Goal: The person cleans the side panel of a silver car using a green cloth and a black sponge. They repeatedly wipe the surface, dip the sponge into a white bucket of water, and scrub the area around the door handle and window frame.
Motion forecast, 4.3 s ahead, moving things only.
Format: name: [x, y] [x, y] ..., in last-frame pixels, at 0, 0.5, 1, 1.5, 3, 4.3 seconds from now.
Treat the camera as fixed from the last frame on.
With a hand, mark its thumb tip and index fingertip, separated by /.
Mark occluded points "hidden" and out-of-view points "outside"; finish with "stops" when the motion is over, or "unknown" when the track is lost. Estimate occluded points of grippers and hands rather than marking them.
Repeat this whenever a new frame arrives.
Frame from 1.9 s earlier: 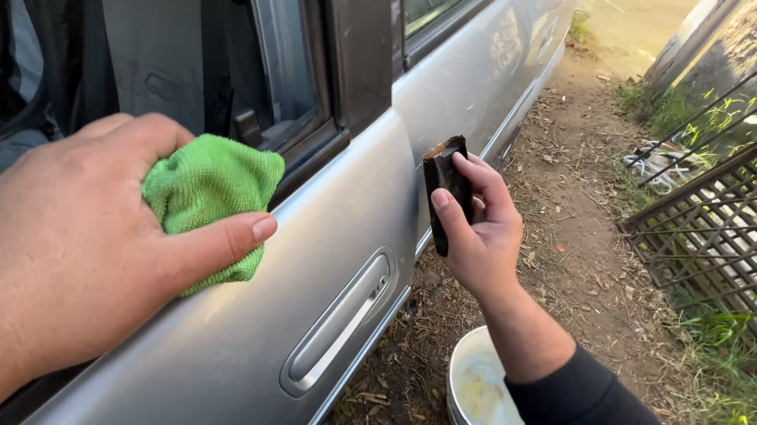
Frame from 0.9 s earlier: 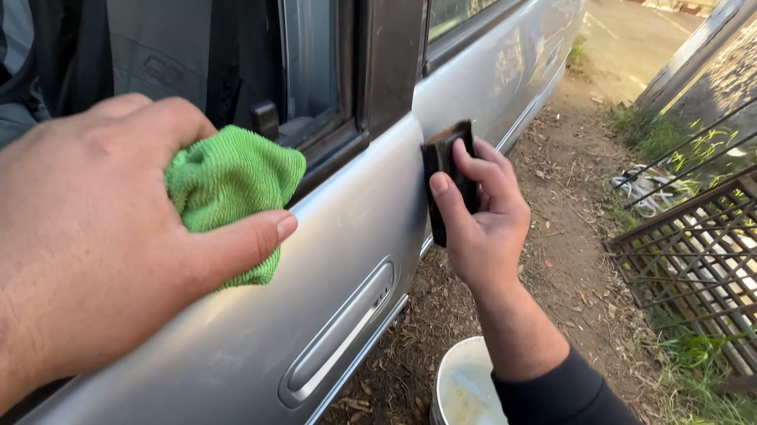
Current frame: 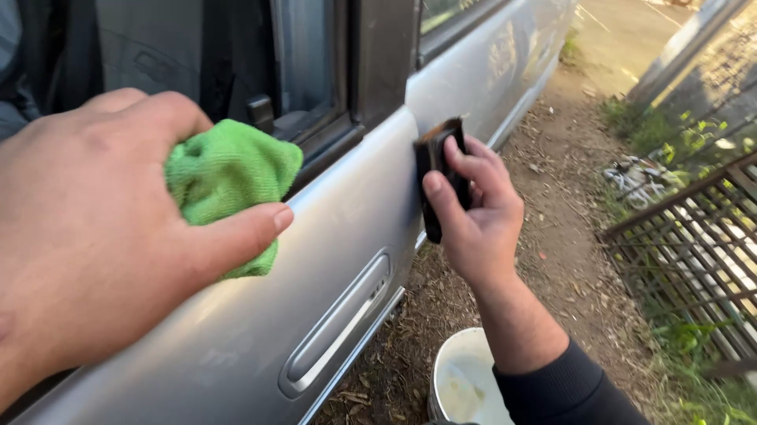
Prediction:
green microfiber cloth: [232, 184] [232, 191] [232, 188] [219, 182] [225, 198] [216, 191]
black sanding sponge: [441, 178] [440, 177] [445, 192] [442, 195] [444, 200] [439, 174]
left hand: [271, 219]/[187, 146] [271, 225]/[189, 148] [270, 226]/[186, 151] [265, 219]/[182, 158] [268, 231]/[185, 171] [265, 222]/[186, 165]
right hand: [435, 181]/[447, 150] [433, 183]/[448, 155] [432, 189]/[445, 159] [429, 192]/[446, 161] [429, 196]/[445, 166] [427, 182]/[446, 152]

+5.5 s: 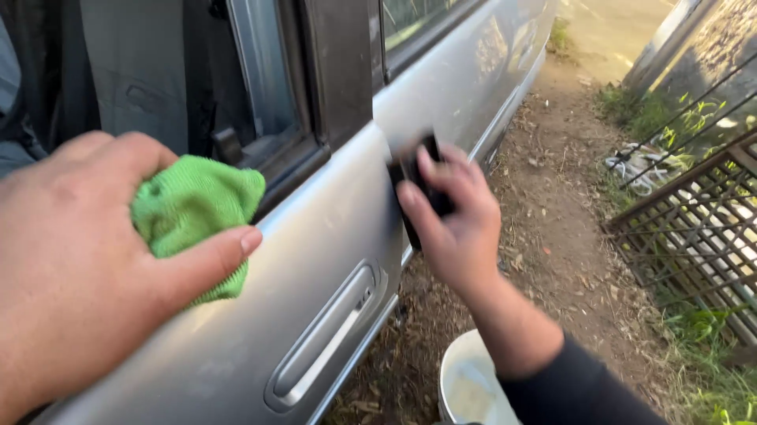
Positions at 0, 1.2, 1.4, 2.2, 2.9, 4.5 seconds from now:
green microfiber cloth: [198, 213] [205, 205] [208, 210] [218, 210] [213, 203] [400, 179]
black sanding sponge: [420, 189] [421, 195] [415, 174] [418, 184] [423, 202] [548, 388]
left hand: [249, 243]/[161, 195] [244, 233]/[163, 169] [249, 236]/[166, 179] [255, 239]/[177, 182] [251, 233]/[168, 163] [409, 176]/[447, 151]
right hand: [405, 189]/[420, 156] [401, 189]/[417, 160] [403, 185]/[420, 153] [407, 196]/[420, 167] [411, 194]/[426, 163] [539, 396]/[555, 371]

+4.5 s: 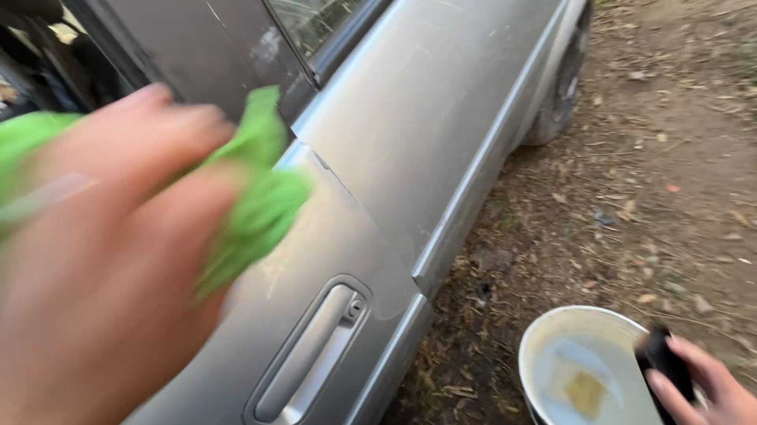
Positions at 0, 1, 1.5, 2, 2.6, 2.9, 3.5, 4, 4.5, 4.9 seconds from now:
green microfiber cloth: [242, 201] [272, 167] [406, 330] [204, 195] [406, 296] [337, 346] [148, 220] [178, 238] [155, 235] [190, 248]
black sanding sponge: [665, 368] [619, 398] [606, 384] [613, 387] [611, 384] [597, 380] [598, 384] [605, 387] stops
left hand: [265, 191]/[294, 152] [349, 203]/[382, 183] [420, 384]/[442, 374] [367, 296]/[374, 285] [434, 343]/[457, 333] [432, 395]/[424, 384] [317, 242]/[310, 168] [352, 278]/[329, 191] [347, 267]/[318, 178] [361, 289]/[338, 197]
right hand: [652, 378]/[672, 345] [628, 387]/[623, 369] [596, 388]/[618, 368] [597, 399]/[632, 372] [594, 397]/[628, 369] [582, 390]/[615, 363] [585, 396]/[616, 369] [592, 401]/[615, 373] stops

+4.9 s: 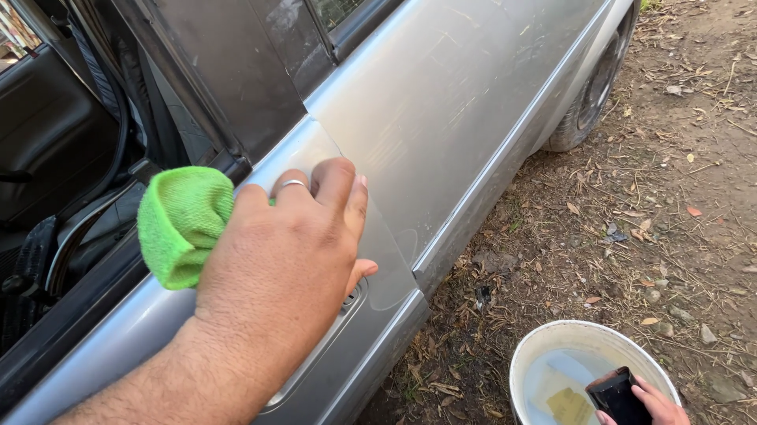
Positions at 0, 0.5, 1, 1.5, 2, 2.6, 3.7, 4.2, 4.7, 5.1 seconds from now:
green microfiber cloth: [184, 224] [181, 224] [110, 199] [137, 211] [103, 193] [153, 217] [192, 228] [53, 284] [83, 275] [75, 296]
black sanding sponge: [619, 397] [616, 398] [609, 393] [609, 394] [609, 392] [612, 391] [602, 380] [598, 375] [626, 366] [668, 354]
left hand: [365, 280]/[347, 179] [365, 271]/[346, 187] [335, 252]/[313, 142] [346, 277]/[335, 174] [336, 254]/[313, 149] [354, 281]/[335, 179] [358, 294]/[323, 191] [112, 175]/[79, 184] [80, 132]/[116, 132] [88, 151]/[105, 212]

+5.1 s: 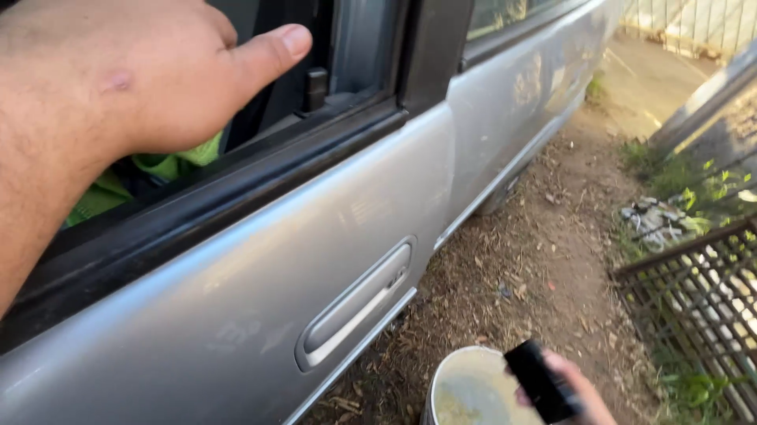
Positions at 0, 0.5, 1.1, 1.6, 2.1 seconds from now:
green microfiber cloth: [142, 175] [159, 191] [24, 88] [28, 99] [45, 106]
black sanding sponge: [542, 380] [503, 320] [457, 197] [461, 196] [464, 206]
left hand: [286, 47]/[205, 103] [294, 70]/[220, 111] [280, 68]/[211, 122] [277, 65]/[198, 117] [277, 65]/[199, 111]
right hand: [536, 360]/[515, 371] [501, 312]/[507, 289] [451, 194]/[467, 162] stops

